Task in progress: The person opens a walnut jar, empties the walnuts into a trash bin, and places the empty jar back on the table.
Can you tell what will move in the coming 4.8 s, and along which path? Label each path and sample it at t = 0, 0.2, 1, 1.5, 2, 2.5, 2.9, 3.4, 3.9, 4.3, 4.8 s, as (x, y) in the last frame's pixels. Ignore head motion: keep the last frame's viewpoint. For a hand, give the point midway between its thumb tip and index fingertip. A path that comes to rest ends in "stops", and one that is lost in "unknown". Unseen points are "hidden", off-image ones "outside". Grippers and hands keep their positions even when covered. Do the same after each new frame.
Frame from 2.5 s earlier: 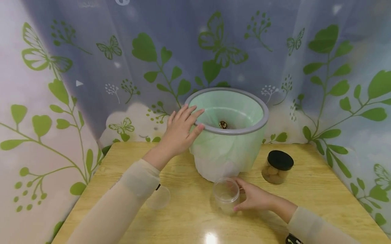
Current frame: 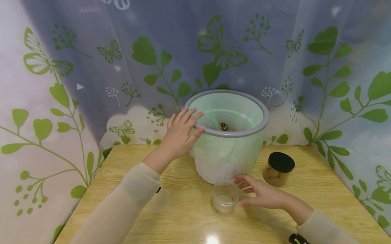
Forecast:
right hand: (234, 185) (238, 185) (250, 182) (262, 177) (274, 170) (284, 165) (289, 159) (289, 159) (285, 163) (281, 164) (277, 166)

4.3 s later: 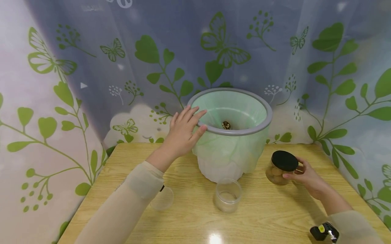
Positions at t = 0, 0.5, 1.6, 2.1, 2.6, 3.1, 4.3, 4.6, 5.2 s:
clear jar of walnuts: (280, 171) (281, 171) (280, 171) (283, 170) (290, 167) (291, 168) (284, 172) (279, 172) (271, 174)
black jar lid: (285, 161) (285, 160) (285, 161) (287, 158) (294, 156) (296, 156) (286, 159) (281, 159) (272, 161)
right hand: (284, 163) (281, 165) (278, 165) (282, 162) (287, 159) (289, 161) (281, 163) (276, 164) (268, 165)

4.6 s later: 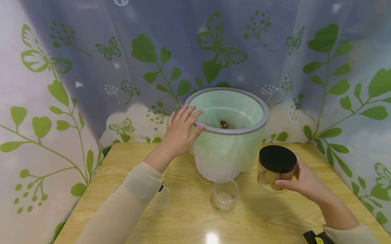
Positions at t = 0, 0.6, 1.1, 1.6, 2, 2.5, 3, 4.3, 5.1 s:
clear jar of walnuts: (276, 171) (267, 173) (260, 174) (254, 175) (251, 174) (248, 174) (242, 174) (232, 175) (231, 177)
black jar lid: (277, 159) (269, 160) (261, 161) (255, 162) (252, 161) (246, 162) (241, 163) (227, 165) (223, 167)
right hand: (272, 163) (265, 164) (258, 165) (253, 166) (251, 165) (246, 166) (241, 166) (230, 167) (227, 169)

